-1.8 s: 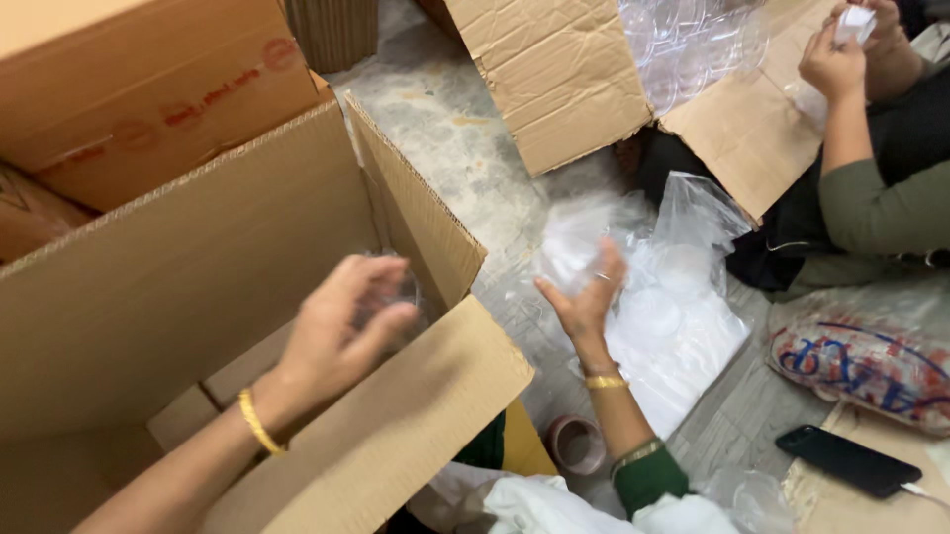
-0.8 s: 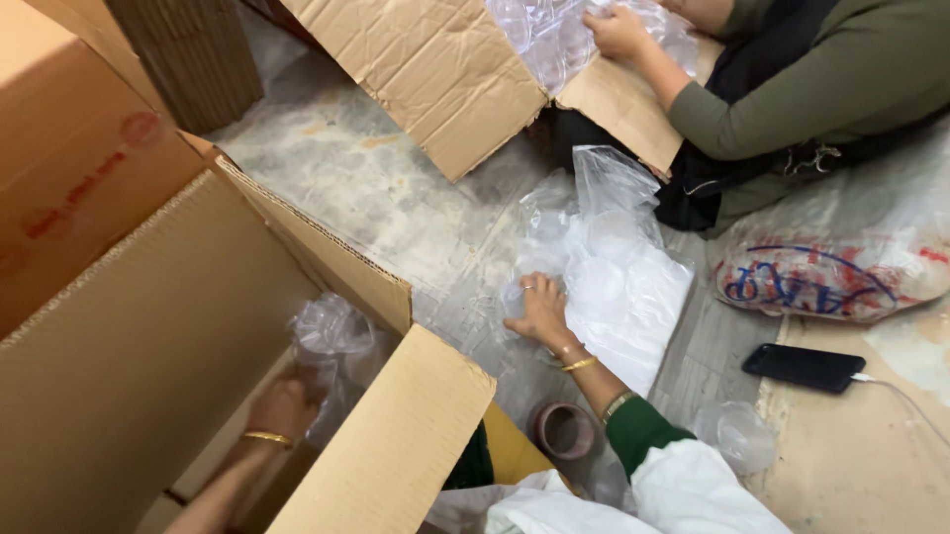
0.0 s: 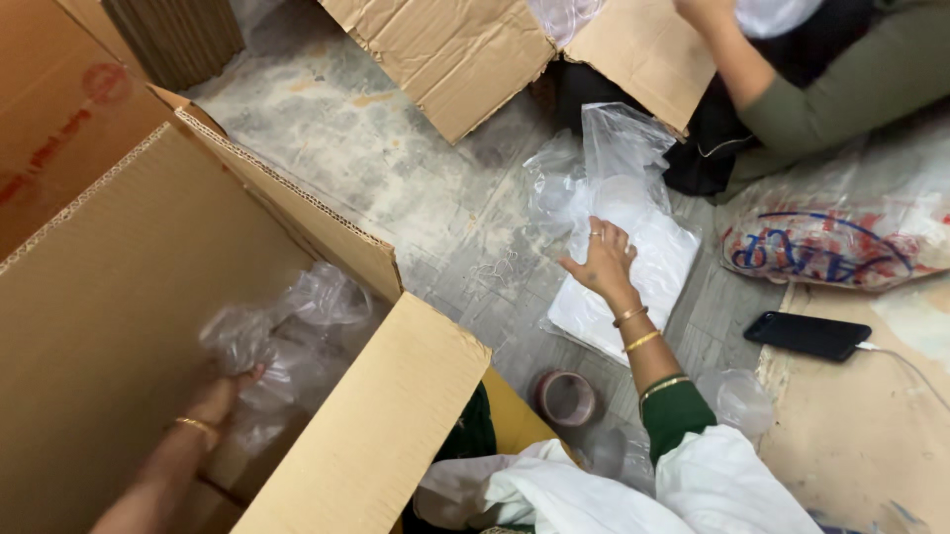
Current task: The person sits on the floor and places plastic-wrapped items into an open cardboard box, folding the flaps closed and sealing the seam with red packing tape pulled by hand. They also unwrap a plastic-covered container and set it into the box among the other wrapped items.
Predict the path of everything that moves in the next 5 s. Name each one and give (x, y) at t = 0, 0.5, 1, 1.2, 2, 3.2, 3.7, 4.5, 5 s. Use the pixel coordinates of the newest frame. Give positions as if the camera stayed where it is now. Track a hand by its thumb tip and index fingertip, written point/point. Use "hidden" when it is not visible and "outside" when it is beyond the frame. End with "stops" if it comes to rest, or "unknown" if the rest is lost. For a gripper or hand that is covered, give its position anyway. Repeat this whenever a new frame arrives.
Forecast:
plastic-wrapped clear container: (252, 349) hidden hidden hidden hidden hidden hidden hidden (272, 349)
plastic-wrapped clear container: (597, 245) (571, 228) (303, 310) (231, 404) (299, 384) stops
plastic-wrapped clear container: (623, 190) (623, 190) (623, 190) (623, 190) (549, 200) (314, 312) hidden hidden (245, 397)
plastic-wrapped clear container: hidden hidden hidden (539, 284) (539, 284) (539, 284) (488, 297) (264, 353) (260, 486)
left hand: (273, 358)/(262, 350) (306, 313)/(285, 295) (304, 405)/(246, 297) (238, 432)/(221, 379) (431, 379)/(358, 266) (310, 323)/(280, 298) (337, 393)/(308, 339) (255, 421)/(192, 325) (268, 505)/(255, 447)
right hand: (553, 262)/(584, 217) (555, 255)/(599, 206) (499, 265)/(528, 215) (550, 213)/(579, 155) (495, 273)/(563, 229) (560, 241)/(582, 221) (474, 306)/(474, 249) (352, 438)/(329, 362) (386, 449)/(357, 389)

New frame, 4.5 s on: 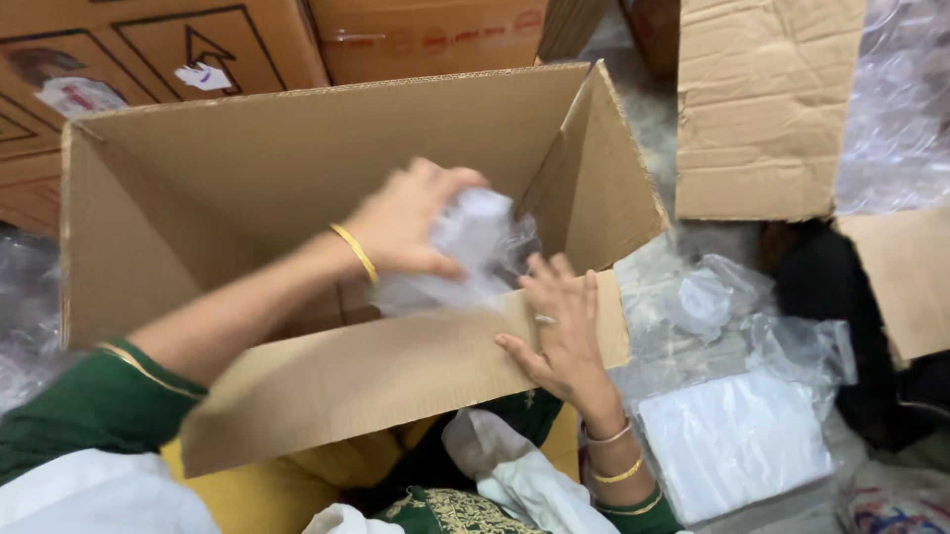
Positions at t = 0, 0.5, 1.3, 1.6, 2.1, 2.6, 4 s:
open cardboard box: (364, 252) (364, 252) (364, 252) (364, 252) (364, 252) (364, 252) (394, 253)
plastic-wrapped clear container: (468, 245) (342, 332) hidden hidden hidden (347, 324) (347, 324)
plastic-wrapped clear container: (710, 297) (710, 297) (695, 294) (600, 287) hidden hidden hidden
plastic-wrapped white-lidded container: (796, 349) (796, 349) (796, 349) (796, 349) (777, 341) (770, 323) (447, 206)
left hand: (438, 276)/(458, 192) (345, 346)/(366, 304) (432, 285)/(444, 244) (417, 286)/(429, 245) (424, 284)/(430, 249) (427, 267)/(435, 234) (437, 371)/(408, 322)
right hand: (498, 337)/(533, 277) (488, 373)/(511, 315) (663, 285)/(732, 278) (603, 324)/(627, 282) (758, 328)/(789, 333) (745, 328)/(782, 322) (502, 295)/(505, 220)

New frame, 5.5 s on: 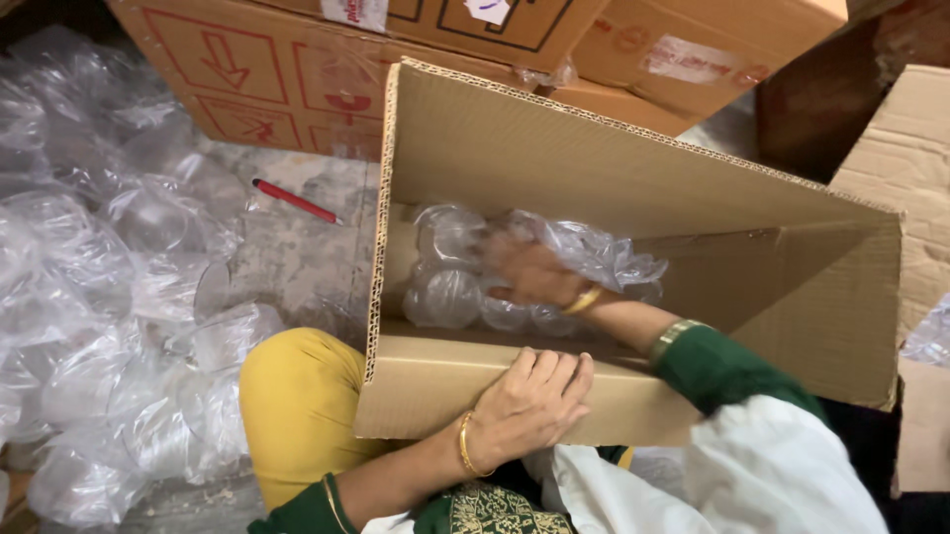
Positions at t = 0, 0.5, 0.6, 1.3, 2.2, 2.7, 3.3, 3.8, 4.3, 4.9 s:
open cardboard box: (623, 274) (627, 263) (624, 262) (633, 260) (626, 261) (630, 258) (623, 252) (618, 260) (607, 262) (604, 263)
plastic-wrapped white-lidded container: (512, 255) (509, 262) (455, 257) hidden hidden (461, 283) hidden hidden hidden hidden
left hand: (583, 411)/(583, 357) (590, 399)/(586, 347) (589, 399)/(586, 346) (595, 402)/(595, 358) (592, 394)/(584, 366) (592, 400)/(590, 354) (591, 397)/(588, 355) (602, 405)/(601, 371) (592, 414)/(586, 387) (585, 415)/(578, 390)
right hand: (491, 297)/(471, 246) (516, 272)/(510, 222) (473, 261)/(462, 220) (419, 309)/(406, 280) (407, 301)/(400, 256) (480, 308)/(475, 257) (410, 298)/(401, 251) (414, 337)/(395, 303) (406, 344)/(388, 315) (413, 318)/(400, 298)

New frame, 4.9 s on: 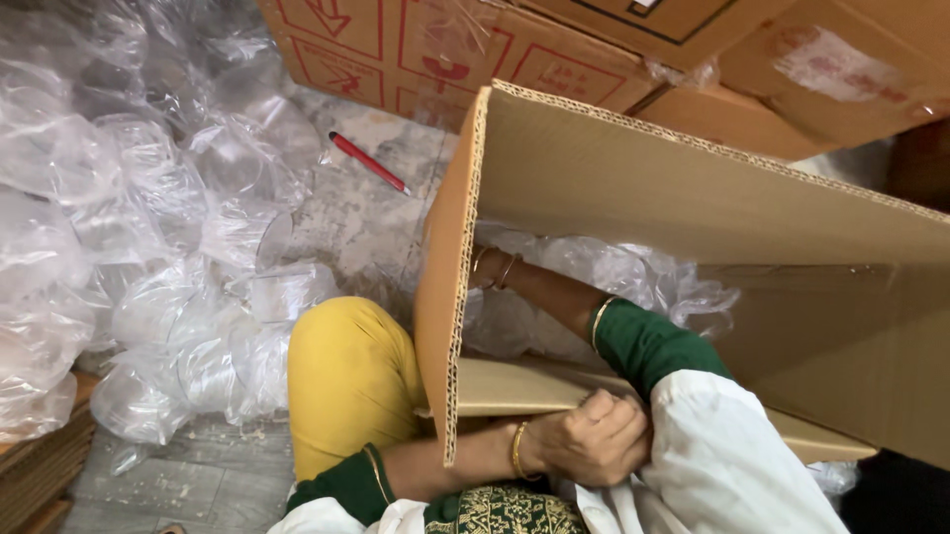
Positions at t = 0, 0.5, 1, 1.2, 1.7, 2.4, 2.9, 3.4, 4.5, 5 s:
open cardboard box: (683, 289) (690, 292) (710, 289) (710, 289) (710, 289) (702, 293) (701, 288) (711, 295) (706, 291) (725, 321)
plastic-wrapped clear container: (289, 294) (289, 294) (289, 294) (303, 275) (492, 505) (473, 239) (479, 244) (489, 231) hidden (474, 248)
left hand: (633, 453)/(630, 425) (647, 453)/(653, 416) (310, 342)/(299, 312) (318, 298)/(312, 238) outside/(472, 510) (559, 414)/(526, 366) (567, 409)/(526, 379) (557, 400)/(525, 380) (552, 385)/(535, 372) (294, 344)/(261, 290)
right hand: (459, 298)/(449, 275) (444, 308)/(433, 289) (491, 288)/(461, 259) (516, 269)/(506, 220) outside/(504, 456) (454, 264)/(476, 211) (443, 270)/(447, 223) (464, 267)/(459, 227) (436, 261)/(427, 229) (548, 284)/(546, 229)

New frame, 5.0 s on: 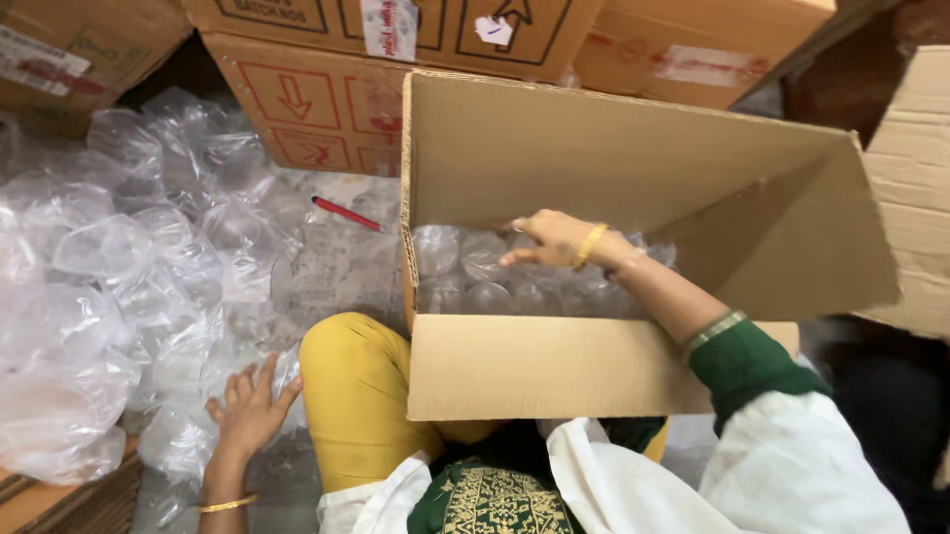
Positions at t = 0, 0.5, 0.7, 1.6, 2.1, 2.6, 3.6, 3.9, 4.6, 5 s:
clear plastic bag: (237, 371) (225, 406) (183, 405) (464, 271) (487, 222) outside outside outside outside outside
clear round plastic container: (289, 371) (289, 371) (289, 371) (266, 355) (330, 392) (350, 421) (350, 421) (350, 421) (345, 389) (371, 484)
left hand: (306, 383)/(271, 341) (285, 410)/(245, 369) (235, 402)/(163, 377) (320, 351)/(269, 314) (351, 411)/(301, 369) (429, 456)/(407, 378) (341, 522)/(351, 526) (326, 468)/(325, 453) (316, 422)/(304, 378) (361, 445)/(376, 418)
right hand: (505, 269)/(497, 231) (545, 308)/(532, 255) (510, 338)/(491, 263) (485, 278)/(480, 275) (495, 226)/(493, 197) (546, 431)/(495, 427) (456, 451)/(455, 466) (472, 395)/(454, 411) (397, 373)/(387, 358) (389, 361)/(395, 358)

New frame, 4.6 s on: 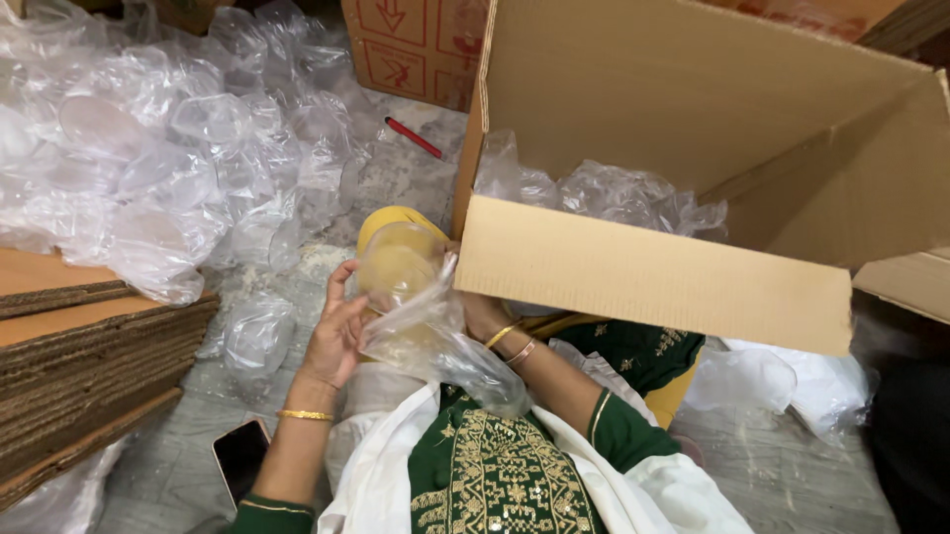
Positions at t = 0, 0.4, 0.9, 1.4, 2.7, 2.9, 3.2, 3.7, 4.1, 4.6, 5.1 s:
plastic-wrapped clear container: (257, 337) (257, 337) (257, 337) (263, 341) (543, 252) (537, 250) (535, 247) (532, 239) stops
clear plastic bag: (438, 338) (433, 351) (388, 301) (592, 126) hidden hidden hidden hidden hidden hidden hidden
clear round plastic container: (401, 267) (409, 355) (396, 324) (587, 140) hidden hidden hidden hidden hidden hidden hidden
plastic-wrapped clear container: (267, 234) (267, 234) (267, 234) (267, 234) (267, 234) (267, 234) (313, 140) (594, 176) (541, 198) stops
plastic-wrapped clear container: hidden hidden hidden hidden hidden hidden hidden (420, 196) (432, 203) (564, 137) (603, 257)
left hand: (367, 304)/(361, 268) (401, 336)/(416, 321) (357, 347)/(359, 292) (307, 345)/(258, 306) (360, 189)/(308, 147) (362, 186)/(317, 154) (379, 171)/(299, 107) (408, 205)/(365, 148) (424, 230)/(421, 175) (491, 222)/(486, 130) (312, 150)/(239, 118)
right hand: (442, 283)/(434, 270) (436, 273)/(441, 271) (428, 383)/(418, 304) (625, 158)/(629, 141) (547, 255)/(553, 222) (539, 261)/(546, 225) (537, 168)/(550, 61) (598, 177)/(607, 160) (529, 198)/(549, 185) (572, 202)/(564, 115) (591, 261)/(588, 242)

